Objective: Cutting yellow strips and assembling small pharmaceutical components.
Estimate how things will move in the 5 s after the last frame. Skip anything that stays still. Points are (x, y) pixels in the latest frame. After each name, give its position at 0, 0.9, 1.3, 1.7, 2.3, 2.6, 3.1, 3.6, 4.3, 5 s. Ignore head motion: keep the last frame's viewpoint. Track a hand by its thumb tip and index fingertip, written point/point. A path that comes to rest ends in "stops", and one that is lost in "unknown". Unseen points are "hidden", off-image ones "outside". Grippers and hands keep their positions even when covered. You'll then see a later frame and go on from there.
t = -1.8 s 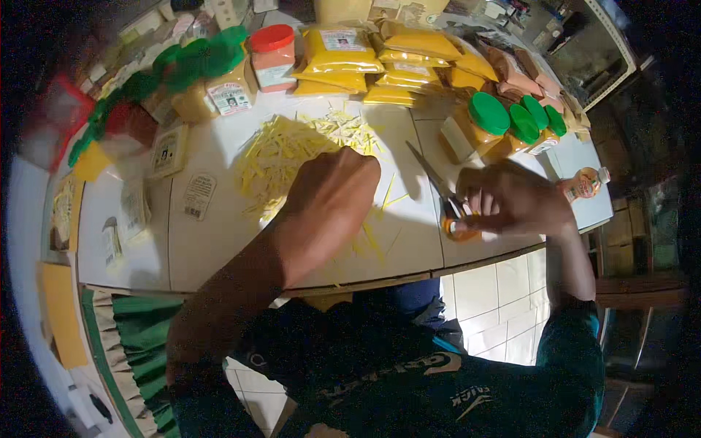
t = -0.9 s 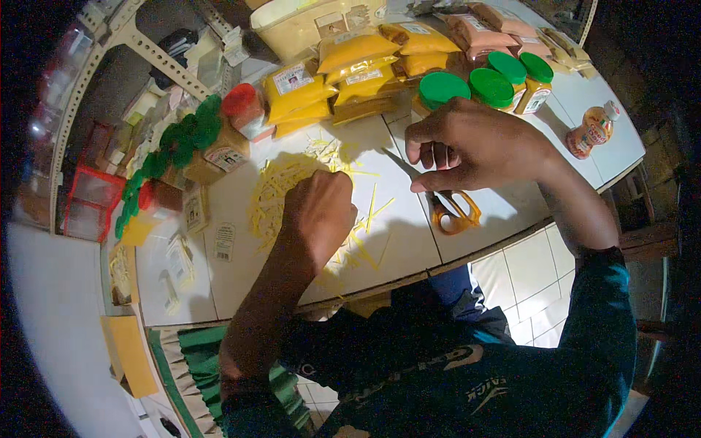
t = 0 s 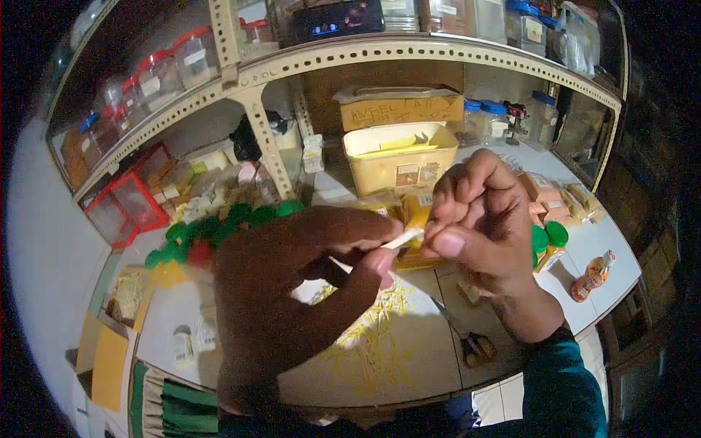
small yellow paper strip: (403, 239) (433, 215) (431, 216) (433, 213) (432, 215) (431, 214) (410, 208) (392, 203) (386, 217) (395, 216)
left hand: (386, 251)/(377, 236) (412, 234)/(418, 217) (416, 235)/(414, 228) (417, 232)/(421, 220) (430, 245)/(420, 234) (435, 244)/(423, 227) (393, 222)/(375, 197) (382, 200)/(373, 195) (397, 235)/(393, 194) (390, 231)/(384, 220)
right hand: (442, 242)/(465, 188) (452, 203)/(473, 165) (449, 209)/(475, 170) (441, 213)/(479, 178) (439, 227)/(478, 187) (439, 226)/(478, 185) (417, 235)/(428, 176) (400, 231)/(403, 217) (405, 241)/(405, 221) (414, 222)/(436, 203)

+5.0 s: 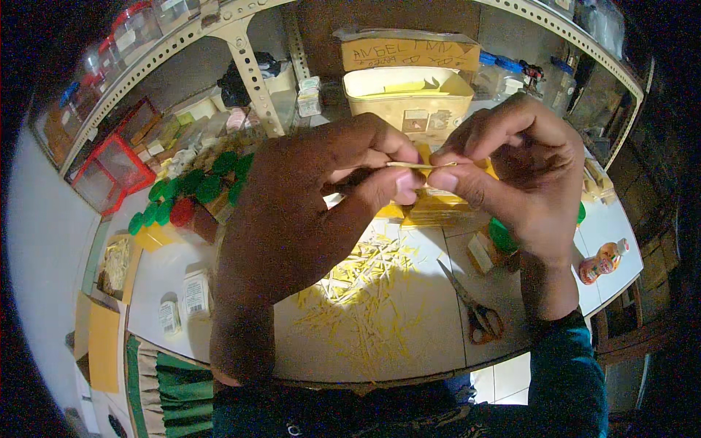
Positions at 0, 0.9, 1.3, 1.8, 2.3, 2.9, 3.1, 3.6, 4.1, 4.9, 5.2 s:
small yellow paper strip: (416, 165) (422, 174) (420, 173) (418, 171) (451, 165) (453, 174) (451, 174) hidden hidden (438, 172) (423, 185)
left hand: (410, 186)/(400, 170) (405, 193)/(390, 168) (395, 206)/(385, 187) (396, 201)/(375, 178) (413, 194)/(407, 168) (421, 202)/(415, 171) (418, 208)/(416, 179) (402, 217)/(436, 185) (396, 213)/(436, 177) (423, 193)/(414, 172) (421, 179)/(408, 160)
right hand: (442, 177)/(475, 154) (443, 169)/(451, 159) (431, 187)/(440, 182) (452, 206)/(488, 133) (469, 186)/(520, 136) (451, 202)/(530, 162) (448, 202)/(528, 164) (445, 199)/(523, 170) (440, 198)/(512, 182) (492, 171)/(556, 144) (471, 185)/(515, 131)

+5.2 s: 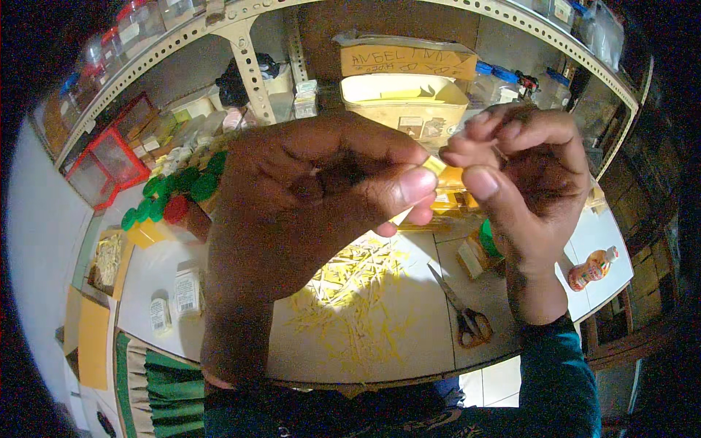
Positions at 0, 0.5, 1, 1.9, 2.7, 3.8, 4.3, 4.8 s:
small yellow paper strip: (418, 188) (429, 218) (433, 160) hidden hidden hidden (433, 202) (434, 203)
left hand: (417, 182)/(405, 164) (432, 208)/(424, 187) (419, 176)/(405, 148) (420, 192)/(413, 169) (421, 187)/(419, 169) (437, 218)/(438, 193) (447, 201)/(424, 161) (442, 209)/(417, 162)
right hand: (464, 189)/(507, 140) (486, 162)/(488, 126) (466, 176)/(478, 97) (449, 203)/(506, 139) (431, 205)/(500, 178) (472, 318)/(483, 310) (458, 225)/(525, 197) (469, 186)/(499, 149)

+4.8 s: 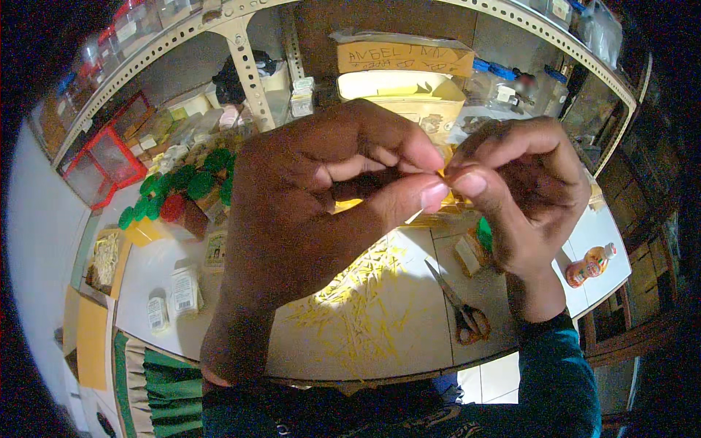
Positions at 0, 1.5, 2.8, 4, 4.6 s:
left hand: (439, 202)/(413, 156) (432, 219)/(442, 202) (422, 186)/(431, 164) (428, 193)/(423, 174) (413, 191)/(417, 172)
right hand: (466, 180)/(496, 143) (474, 247)/(557, 185) (447, 212)/(515, 167) (444, 208)/(520, 176) (460, 195)/(527, 164)

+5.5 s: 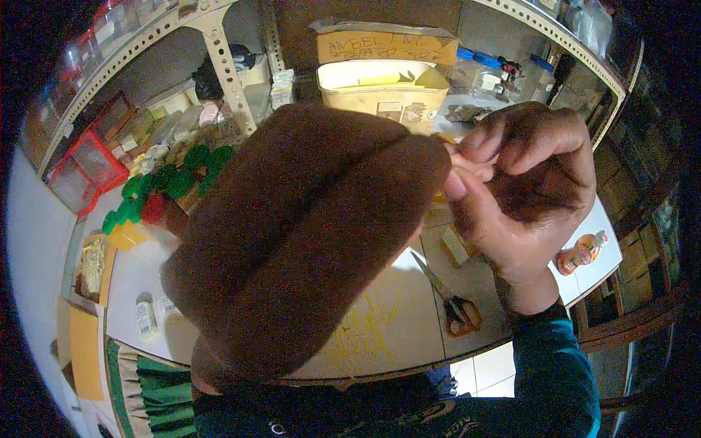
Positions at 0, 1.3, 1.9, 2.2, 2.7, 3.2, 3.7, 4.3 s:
small yellow paper strip: hidden hidden (448, 190) (448, 189) (444, 185) (456, 184) (437, 182) (420, 186)
left hand: (373, 173)/(374, 160) (385, 217)/(420, 212) (405, 214)/(436, 221) (406, 218)/(436, 226) (398, 221)/(427, 219) (409, 218)/(391, 177) (436, 205)/(374, 141) (412, 214)/(396, 198)
right hand: (435, 196)/(513, 164) (437, 213)/(474, 255) (442, 218)/(468, 233) (445, 216)/(508, 221) (447, 209)/(505, 161) (505, 161)/(482, 159) (467, 182)/(448, 151) (443, 180)/(438, 176)

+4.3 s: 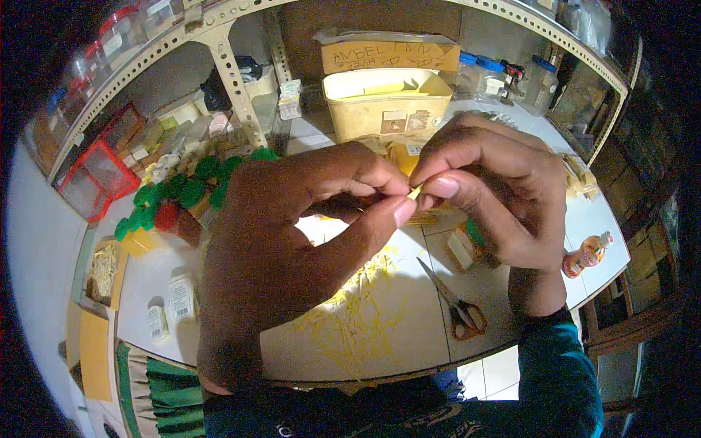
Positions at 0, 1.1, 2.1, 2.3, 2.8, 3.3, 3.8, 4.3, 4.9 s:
small yellow paper strip: (414, 194) (433, 177) (435, 183) (436, 184) (437, 185) (435, 184) (447, 196) (445, 189) (442, 181)
left hand: (407, 220)/(393, 206) (397, 209)/(381, 187) (392, 226)/(430, 195) (381, 227)/(440, 197) (388, 230)/(439, 202) (393, 232)/(433, 207) (399, 228)/(420, 196) (395, 210)/(367, 168) (409, 207)/(395, 175)
right hand: (436, 188)/(432, 184) (455, 183)/(488, 113) (438, 211)/(495, 153) (445, 219)/(497, 152) (444, 206)/(504, 151) (442, 216)/(500, 158) (455, 209)/(505, 153) (455, 180)/(488, 128) (463, 183)/(477, 120)

